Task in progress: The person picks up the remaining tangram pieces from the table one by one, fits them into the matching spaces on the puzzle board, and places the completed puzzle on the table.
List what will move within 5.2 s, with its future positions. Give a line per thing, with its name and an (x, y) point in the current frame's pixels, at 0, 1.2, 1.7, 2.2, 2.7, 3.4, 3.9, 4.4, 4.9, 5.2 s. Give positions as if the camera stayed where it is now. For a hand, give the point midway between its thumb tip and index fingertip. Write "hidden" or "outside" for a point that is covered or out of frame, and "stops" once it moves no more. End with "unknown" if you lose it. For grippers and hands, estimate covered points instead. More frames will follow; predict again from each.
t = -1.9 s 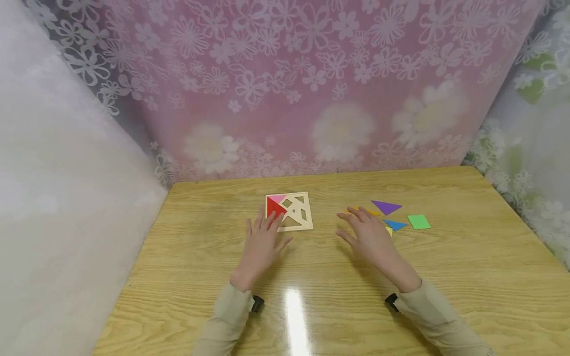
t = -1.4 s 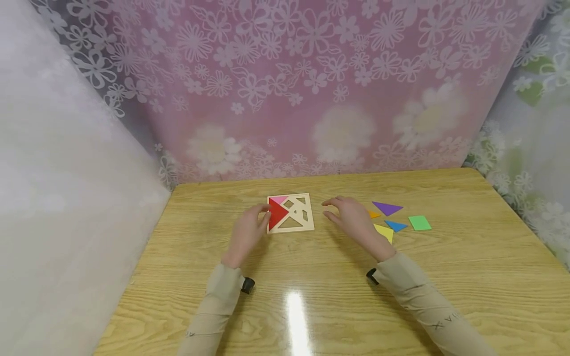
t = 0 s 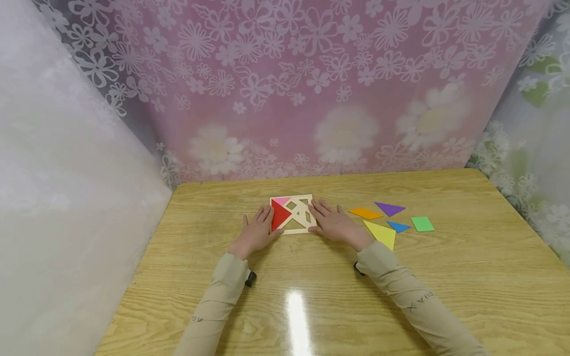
wooden tangram puzzle board: (293, 215) (297, 223) (302, 224) (307, 226) (312, 230) (316, 233) (319, 236) (322, 238) stops

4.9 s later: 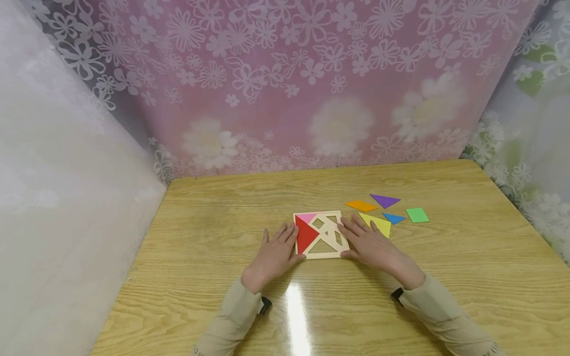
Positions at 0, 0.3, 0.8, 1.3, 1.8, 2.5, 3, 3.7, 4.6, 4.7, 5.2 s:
large yellow triangle piece: (379, 224) (379, 224) (379, 224) (379, 224) (377, 226) (375, 228) (374, 228) (371, 220) (354, 232) (350, 234) (340, 237)
right hand: (345, 238) (345, 240) (345, 241) (346, 240) (360, 230) (382, 232) (379, 225) (376, 214) (360, 223) (358, 225) (346, 227)

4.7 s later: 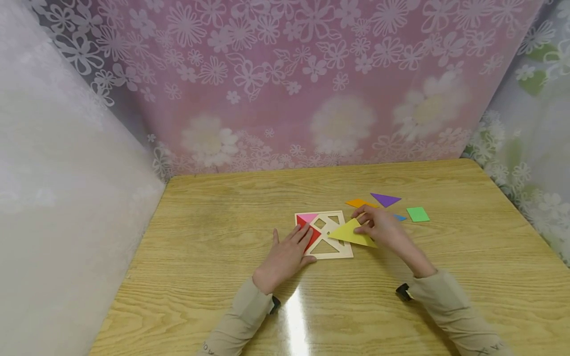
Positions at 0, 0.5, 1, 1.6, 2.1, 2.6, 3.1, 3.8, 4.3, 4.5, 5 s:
large yellow triangle piece: (352, 233) (341, 236) (334, 242) (328, 246) (326, 248) stops
right hand: (359, 224) (348, 226) (339, 232) (332, 237) (330, 238) (330, 240) (329, 240) (331, 238) (339, 216) (351, 207) (362, 201)

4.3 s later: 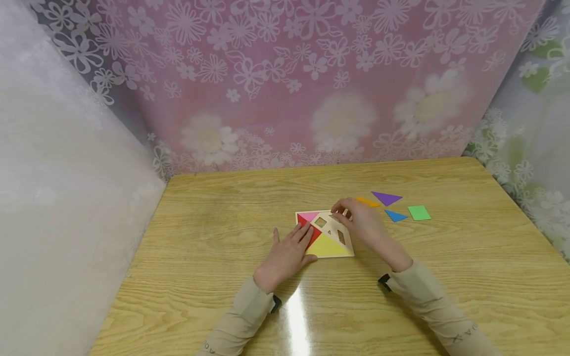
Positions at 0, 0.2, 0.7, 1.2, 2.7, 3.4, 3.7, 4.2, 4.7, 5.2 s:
orange parallelogram piece: (366, 202) (366, 202) (366, 202) (358, 203) (353, 212) (344, 221) (342, 225) (342, 234) stops
right hand: (340, 215) (352, 206) (362, 200) (363, 204) (352, 205) (346, 211) (344, 216) (343, 225) stops

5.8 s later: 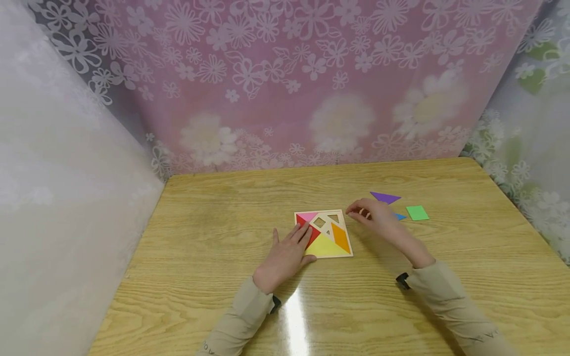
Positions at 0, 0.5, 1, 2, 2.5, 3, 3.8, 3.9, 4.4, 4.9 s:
green square piece: (417, 213) (417, 213) (417, 213) (415, 214) (406, 209) (385, 211) (347, 211) (342, 211) (326, 217) (320, 221)
right hand: (355, 214) (396, 206) (416, 211) (418, 208) (409, 202) (390, 205) (354, 206) (349, 206) (331, 212) (325, 215)

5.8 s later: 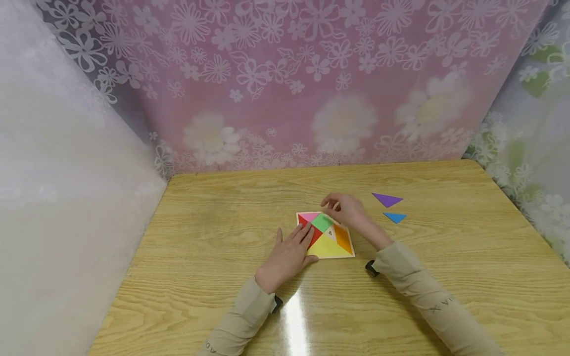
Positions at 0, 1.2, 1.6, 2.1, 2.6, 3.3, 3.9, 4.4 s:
small blue triangle piece: (395, 218) (395, 218) (395, 217) (395, 217) (390, 217) (370, 216) (345, 218) (331, 225)
right hand: (329, 209) (392, 213) (396, 218) (396, 218) (391, 212) (373, 209) (350, 212) (337, 220)

